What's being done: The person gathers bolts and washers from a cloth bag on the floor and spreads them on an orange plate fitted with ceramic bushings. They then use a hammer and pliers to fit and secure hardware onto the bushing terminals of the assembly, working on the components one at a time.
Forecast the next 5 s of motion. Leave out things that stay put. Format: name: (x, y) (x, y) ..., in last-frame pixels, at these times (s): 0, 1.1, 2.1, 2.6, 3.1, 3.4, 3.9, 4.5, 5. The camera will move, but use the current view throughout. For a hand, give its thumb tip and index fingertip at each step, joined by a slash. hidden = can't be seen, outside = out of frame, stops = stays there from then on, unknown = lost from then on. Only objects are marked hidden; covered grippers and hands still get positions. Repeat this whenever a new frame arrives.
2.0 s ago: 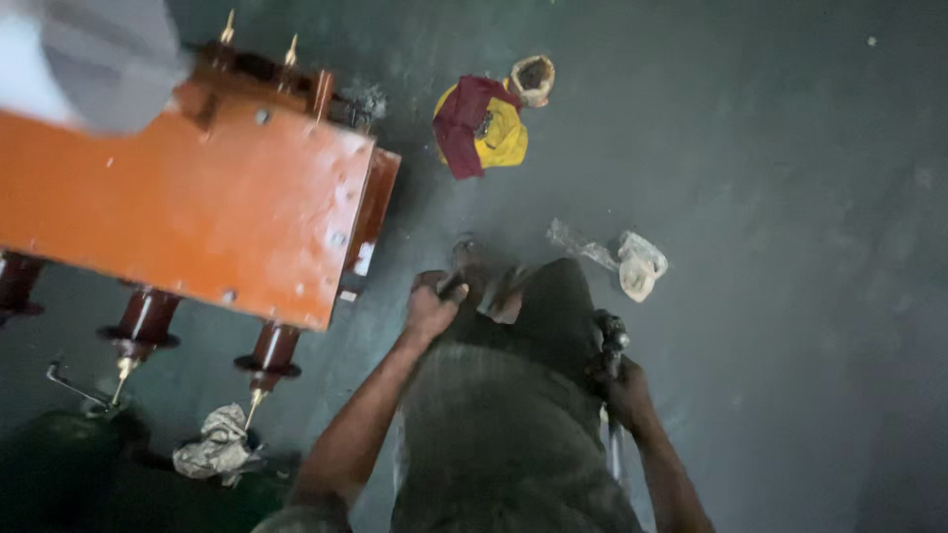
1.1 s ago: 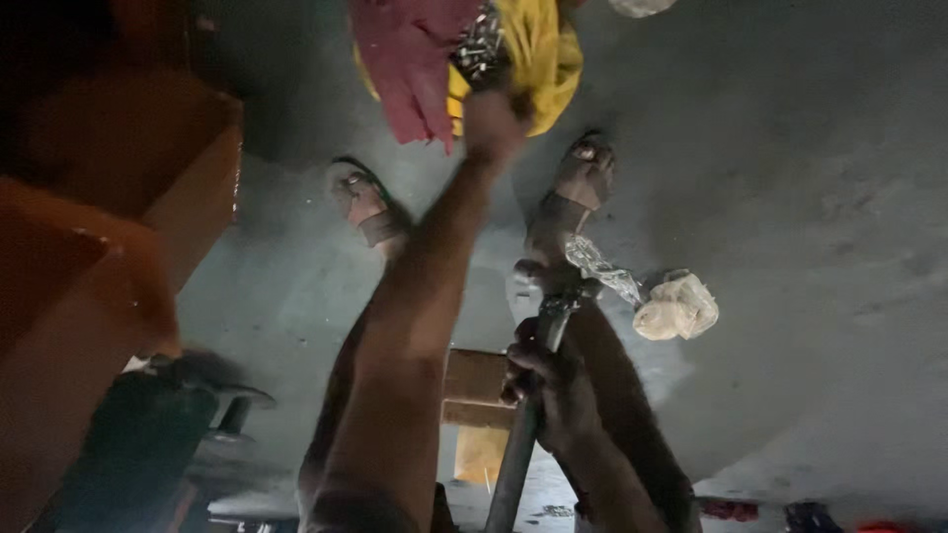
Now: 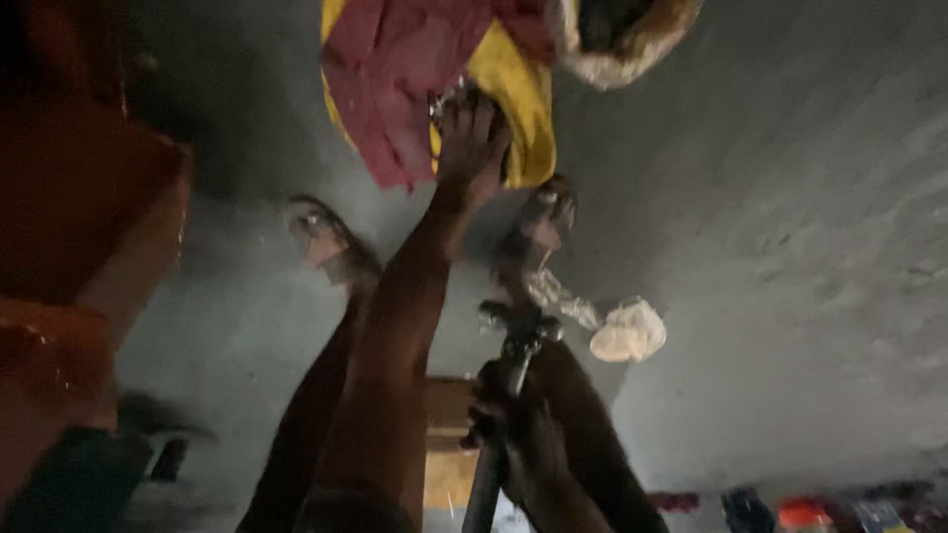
ball-peen hammer: (501, 415) (525, 397) (499, 402) (567, 471) outside outside outside outside (510, 440)
handful of steel bolts: hidden (461, 82) (444, 148) outside outside hidden hidden hidden hidden
left hand: (510, 142)/(508, 111) (498, 103)/(502, 70) (435, 124)/(457, 136) outside unknown
right hand: (486, 395)/(482, 386) (500, 376)/(505, 364) (491, 340)/(497, 329) (516, 411)/(523, 418) (602, 514)/(599, 526) outside outside outside (480, 360)/(492, 342)

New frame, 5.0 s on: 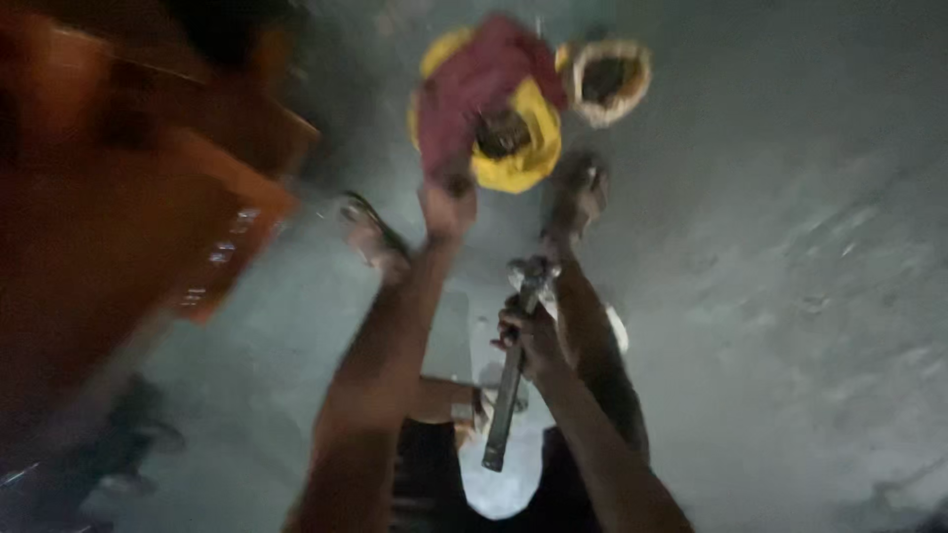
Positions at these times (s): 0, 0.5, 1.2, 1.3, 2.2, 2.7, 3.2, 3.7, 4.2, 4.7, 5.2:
ball-peen hammer: (514, 360) (551, 337) (565, 327) (567, 318) (566, 320) (540, 334) (533, 346) (520, 335) (577, 399) (575, 471) (582, 470)
handful of steel bolts: hidden hidden hidden hidden (491, 160) (490, 159) (486, 176) (467, 271) outside outside outside
left hand: (472, 174)/(471, 176) (493, 182)/(505, 144) (506, 198)/(517, 179) (511, 200)/(518, 186) (505, 193)/(511, 177) (483, 137)/(504, 142) (470, 155)/(497, 154) (446, 240)/(482, 236) outside outside outside
right hand: (498, 306)/(505, 297) (539, 306)/(539, 299) (555, 307)/(547, 302) (560, 299)/(549, 295) (556, 307)/(550, 297) (531, 298)/(531, 294) (530, 301)/(525, 300) (512, 267)/(516, 269) (589, 328)/(574, 338) (579, 407)/(582, 416) (593, 412)/(594, 411)

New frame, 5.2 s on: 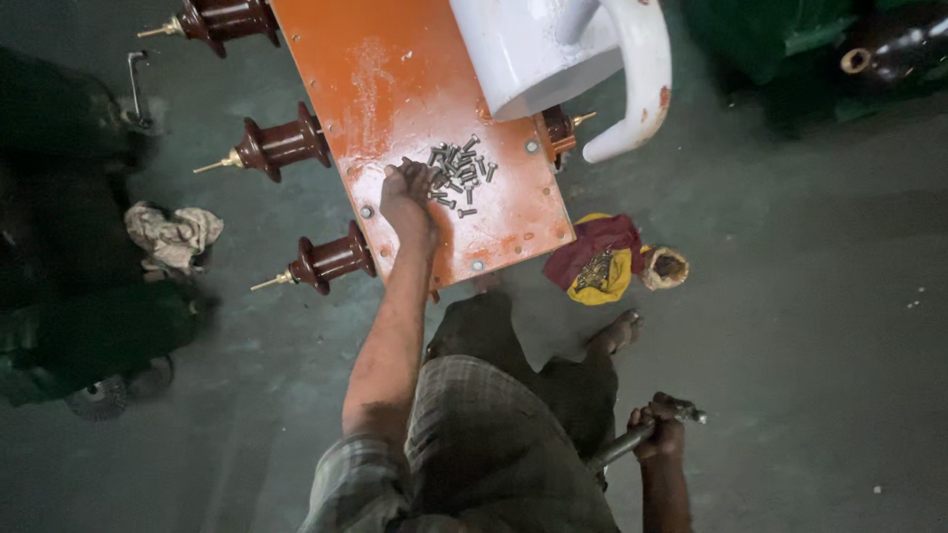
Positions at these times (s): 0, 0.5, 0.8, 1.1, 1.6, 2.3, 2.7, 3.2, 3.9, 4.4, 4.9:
ball-peen hammer: (637, 435) (631, 443) (609, 422) (604, 396) (635, 386) (628, 384) (630, 382) (624, 387) stops
left hand: (387, 170)/(409, 164) (538, 252)/(544, 239) (597, 298)/(598, 295) (596, 297)/(592, 288) (636, 300)/(649, 292) (645, 292)/(657, 273) (645, 287)/(645, 280) (649, 293)/(655, 288) (655, 293)/(662, 281) (650, 294)/(662, 282) (651, 291)/(651, 287)
right hand: (656, 397)/(657, 396) (644, 398)/(641, 402) (619, 378)/(617, 379) (609, 368)/(609, 370) (631, 372)/(625, 372) (625, 369)/(618, 369) (626, 367)/(622, 367) (621, 371)/(615, 372) stops

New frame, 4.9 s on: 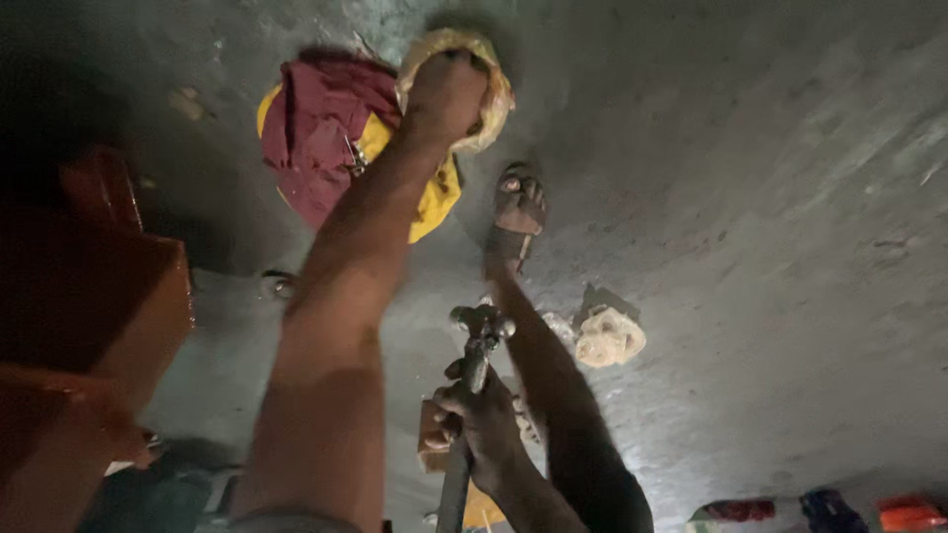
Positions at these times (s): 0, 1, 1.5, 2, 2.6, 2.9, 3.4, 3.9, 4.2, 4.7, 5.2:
ball-peen hammer: (465, 415) (445, 439) outside outside outside outside outside outside outside outside outside
handful of flat washers: (462, 62) (407, 215) outside outside outside outside stops
left hand: (479, 85)/(476, 73) (367, 185)/(417, 187) outside outside outside outside outside outside outside outside outside
right hand: (443, 399)/(450, 378) (424, 368)/(430, 364) (559, 506)/(545, 490) outside outside outside outside outside outside outside outside

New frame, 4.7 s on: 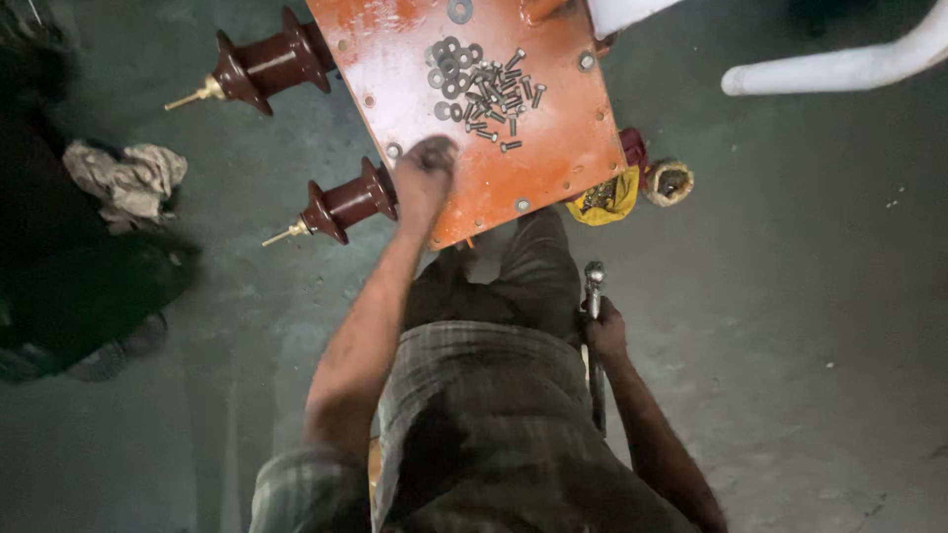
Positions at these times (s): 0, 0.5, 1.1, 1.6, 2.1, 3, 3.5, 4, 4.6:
ball-peen hammer: (595, 343) (597, 349) (646, 331) (612, 349) (611, 366) (599, 372) (628, 340) (632, 270) (647, 279)
small flat washer: (443, 152) (564, 179) (560, 186) (557, 191) (576, 195) (612, 191) hidden hidden hidden
steel hex bolt: hidden hidden (537, 157) (564, 193) (586, 194) (622, 190) stops
left hand: (451, 155)/(454, 145) (567, 173)/(570, 150) (512, 176)/(512, 159) (545, 196)/(547, 185) (561, 193)/(561, 184) (592, 186)/(595, 181) (598, 185)/(602, 183) (598, 143)/(609, 179) (602, 144)/(608, 185)
right hand: (583, 310)/(586, 302) (586, 316)/(589, 307) (629, 303)/(633, 294) (600, 317)/(604, 311) (599, 334)/(604, 327) (592, 343)/(596, 336) (619, 314)/(622, 307) (619, 232)/(631, 225) (634, 253)/(645, 253)

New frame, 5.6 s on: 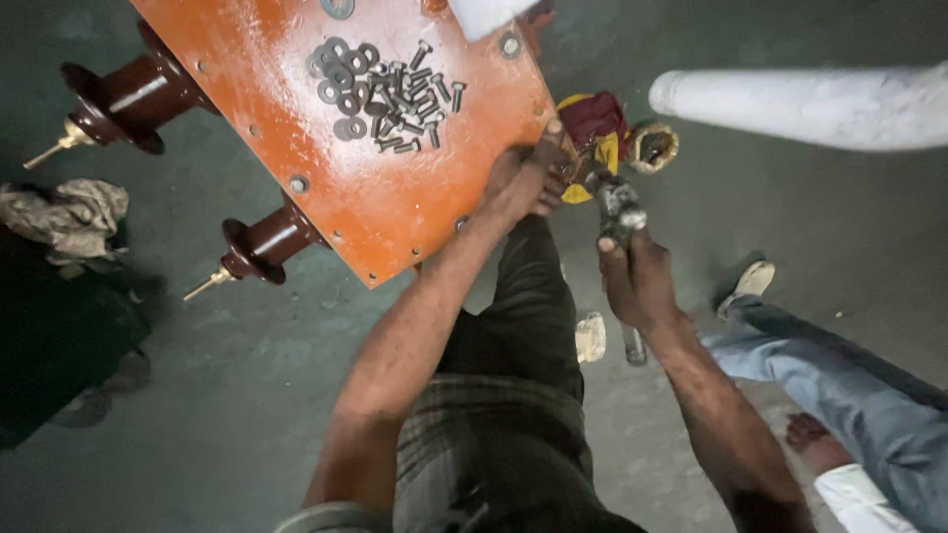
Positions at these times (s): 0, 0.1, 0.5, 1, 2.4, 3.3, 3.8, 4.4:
ball-peen hammer: (625, 264) (645, 272) (596, 261) (602, 242) (716, 338) (799, 250) (773, 220) (767, 207)
left hand: (555, 131)/(575, 171) (540, 130)/(550, 168) (477, 195)/(497, 207) (512, 261)/(526, 273) (550, 127)/(570, 111) (601, 129)/(586, 103) (590, 126)/(576, 106) (611, 119)/(592, 90)
right hand: (614, 254)/(615, 259) (625, 273)/(620, 269) (580, 238)/(591, 238) (605, 215)/(601, 215) (709, 285)/(690, 298) (734, 232)/(746, 233) (721, 216)/(732, 218) (730, 212)/(742, 208)

